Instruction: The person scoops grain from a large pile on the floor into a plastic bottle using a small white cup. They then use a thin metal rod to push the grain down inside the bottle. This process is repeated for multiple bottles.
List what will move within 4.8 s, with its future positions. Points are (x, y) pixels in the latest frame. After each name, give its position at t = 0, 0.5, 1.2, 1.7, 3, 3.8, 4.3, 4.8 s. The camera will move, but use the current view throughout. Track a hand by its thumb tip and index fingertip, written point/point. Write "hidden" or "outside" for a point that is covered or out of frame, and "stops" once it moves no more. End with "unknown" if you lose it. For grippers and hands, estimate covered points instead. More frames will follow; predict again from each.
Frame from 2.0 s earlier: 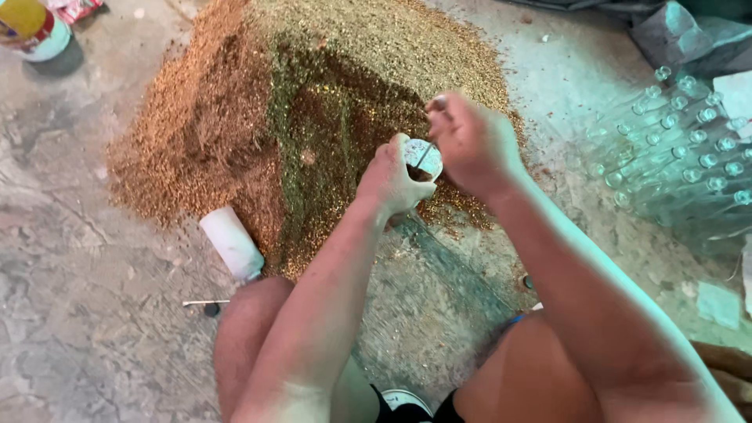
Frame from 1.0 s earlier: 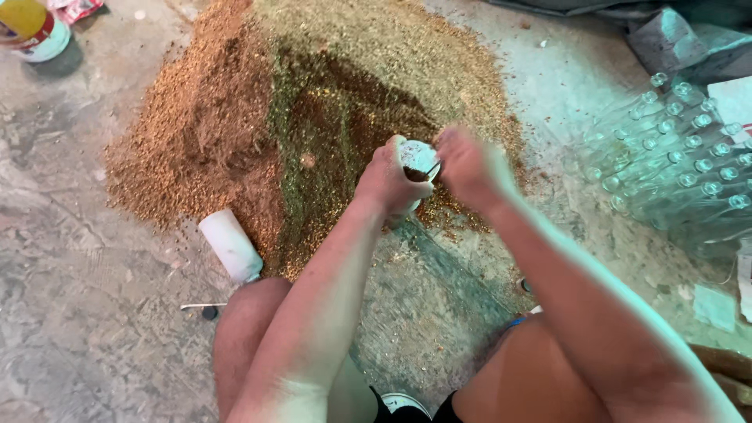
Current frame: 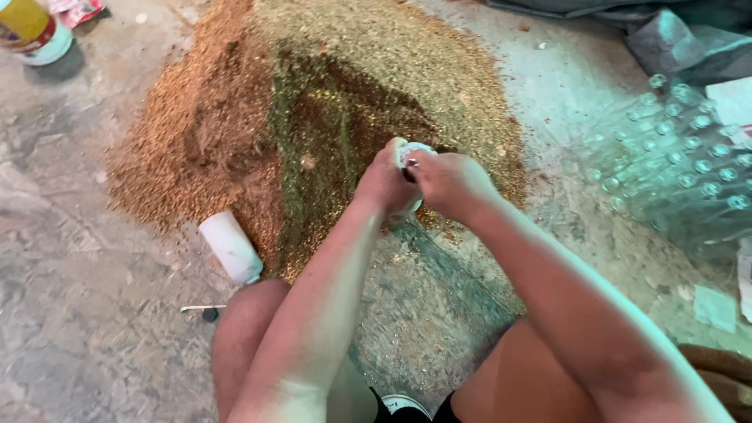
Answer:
thin metal rod: (409, 167) (434, 159) (428, 159) (428, 157) (420, 161) (443, 156) (426, 170) (434, 159)
left hand: (425, 181)/(410, 152) (430, 192)/(406, 149) (434, 196)/(413, 158) (434, 194)/(406, 149) (437, 202)/(415, 161) (442, 199)/(419, 161) stops
right hand: (413, 170)/(418, 169) (442, 132)/(434, 137) (432, 123)/(432, 132) (436, 109)/(425, 116) (427, 146)/(429, 170) (443, 149)/(437, 151) (427, 153)/(426, 154) (451, 110)/(443, 118)

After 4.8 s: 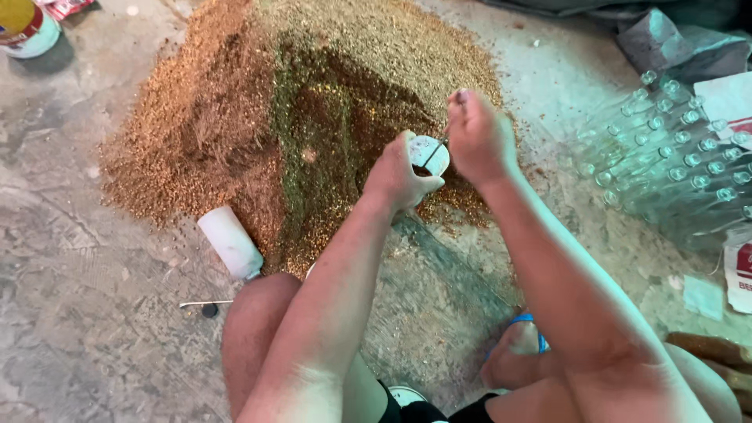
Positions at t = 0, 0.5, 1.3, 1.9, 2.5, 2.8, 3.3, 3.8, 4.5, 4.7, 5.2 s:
white plastic funnel cup: (427, 160) (419, 162) (417, 160) (418, 162) (418, 161) (410, 159) (423, 166) (422, 160) (415, 164) (405, 157) (402, 148)
thin metal rod: (436, 150) (429, 161) (433, 162) (436, 141) (447, 140) (421, 157) (438, 157) (436, 152) (456, 135) (443, 130) (422, 122)
left hand: (443, 185)/(421, 150) (436, 183)/(419, 156) (435, 188)/(414, 152) (438, 188)/(403, 138) (438, 187)/(407, 144) (431, 185)/(405, 144) (436, 191)/(415, 151) (441, 197)/(413, 151) (430, 182)/(400, 147) (423, 174)/(391, 140) (422, 154)/(386, 126)
right hand: (453, 101)/(445, 110) (430, 138)/(430, 138) (434, 145)/(432, 144) (469, 89)/(455, 95) (488, 82)/(471, 94) (425, 131)/(424, 130) (445, 125)/(442, 128) (446, 113)/(442, 115) (453, 126)/(455, 125) (440, 149)/(457, 132) (387, 211)/(392, 215)

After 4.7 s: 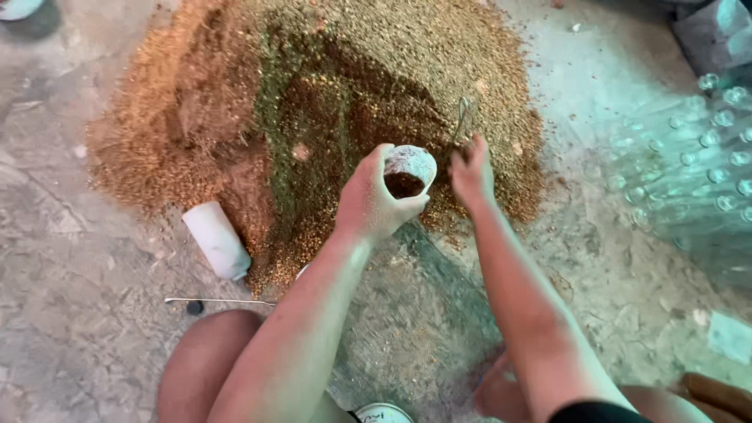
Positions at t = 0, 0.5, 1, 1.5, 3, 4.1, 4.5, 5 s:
white plastic funnel cup: (408, 174) (403, 167) (391, 178) (385, 177) (391, 178) stops
thin metal rod: (458, 132) (439, 120) stops
grain-filled glass bottle: (399, 229) (400, 221) (440, 222) (469, 230) (614, 315) (592, 313) (589, 315) (597, 314)
left hand: (426, 198)/(393, 152) (426, 177)/(387, 138) (402, 177)/(380, 156) (396, 179)/(341, 169) (523, 289)/(513, 299) (508, 286)/(503, 295) (505, 288)/(500, 297) (537, 278)/(533, 293)
right hand: (453, 153)/(474, 134) (388, 219)/(394, 224) (425, 234)/(440, 216) (448, 242)/(463, 230) (577, 308)/(589, 313) (565, 303)/(568, 310) (559, 308)/(571, 310) (560, 308)/(571, 310)

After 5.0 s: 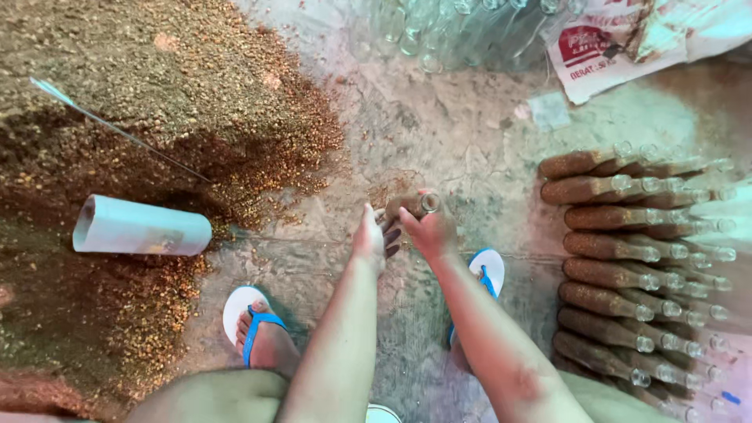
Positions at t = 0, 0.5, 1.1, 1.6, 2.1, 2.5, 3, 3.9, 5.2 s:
grain-filled glass bottle: (412, 208) (411, 210) (412, 207) (412, 206) (401, 187) (315, 234) (251, 226) (226, 213) (222, 209)
small shallow scoop: hidden hidden hidden hidden hidden hidden hidden (213, 169) (241, 167)
left hand: (366, 201)/(381, 209) (350, 209)/(372, 215) (344, 212)/(364, 218) (344, 209)/(365, 215) (414, 225)/(391, 199) (345, 257)/(312, 228) (265, 225)/(247, 220) (235, 206)/(220, 203) (229, 206)/(216, 206)
right hand: (401, 210)/(414, 202) (398, 215)/(415, 198) (402, 205)/(408, 202) (406, 207)/(422, 192) (428, 169)/(417, 163) (294, 247)/(307, 223) (316, 169)/(328, 154) (235, 176)/(199, 152) (263, 175)/(254, 156)

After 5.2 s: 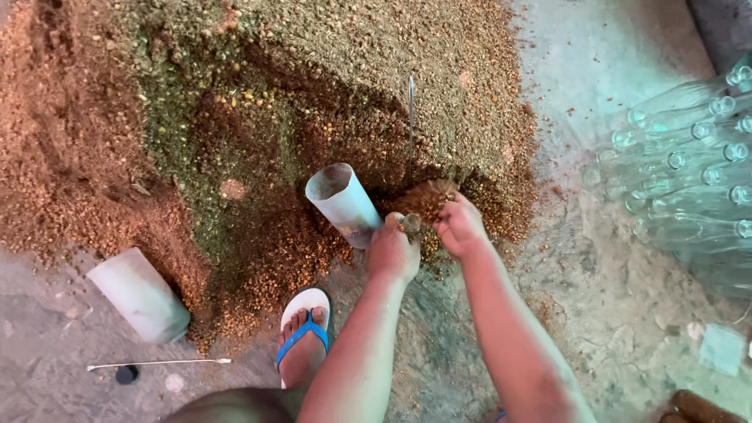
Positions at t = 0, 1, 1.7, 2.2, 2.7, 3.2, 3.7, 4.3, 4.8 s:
grain-filled glass bottle: (408, 231) (423, 234) (440, 239) (550, 324) (564, 355) (569, 356) (561, 350) stops
left hand: (417, 236)/(402, 224) (426, 240)/(418, 222) (392, 210)/(403, 203) (480, 235)/(470, 219) (502, 306)/(493, 294) (545, 310)/(536, 311) (533, 306)/(525, 309) stops
right hand: (444, 220)/(443, 196) (438, 238)/(424, 223) (420, 257)/(442, 227) (526, 320)/(552, 306) (549, 349)/(577, 344) (543, 352)/(578, 341) (549, 351)/(569, 341) (540, 344)/(575, 340) (544, 344)/(561, 340)

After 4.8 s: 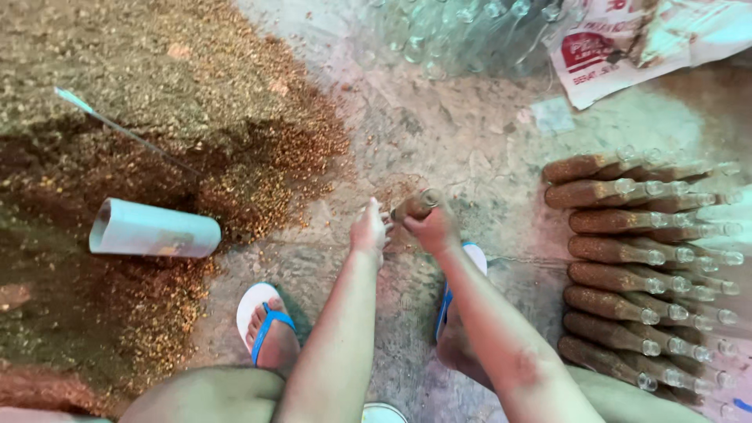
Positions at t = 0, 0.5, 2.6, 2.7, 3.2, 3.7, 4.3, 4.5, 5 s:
grain-filled glass bottle: (418, 207) (414, 206) (562, 224) (571, 226) (592, 219) hidden hidden hidden hidden
empty clear glass bottle: hidden hidden hidden hidden hidden hidden (455, 32) (444, 43) (415, 85)
left hand: (375, 197)/(383, 204) (366, 195)/(379, 202) (549, 238)/(550, 234) (553, 247)/(551, 241) (573, 249)/(552, 223) (525, 194)/(512, 182) (439, 70)/(435, 59) (437, 77)/(431, 60) (439, 95)/(420, 96)
right hand: (403, 215)/(415, 201) (400, 215)/(411, 205) (600, 230)/(607, 213) (600, 230)/(608, 217) (601, 222)/(608, 214) (575, 189)/(589, 181) (452, 54)/(458, 19) (448, 52)/(447, 39) (408, 90)/(408, 65)

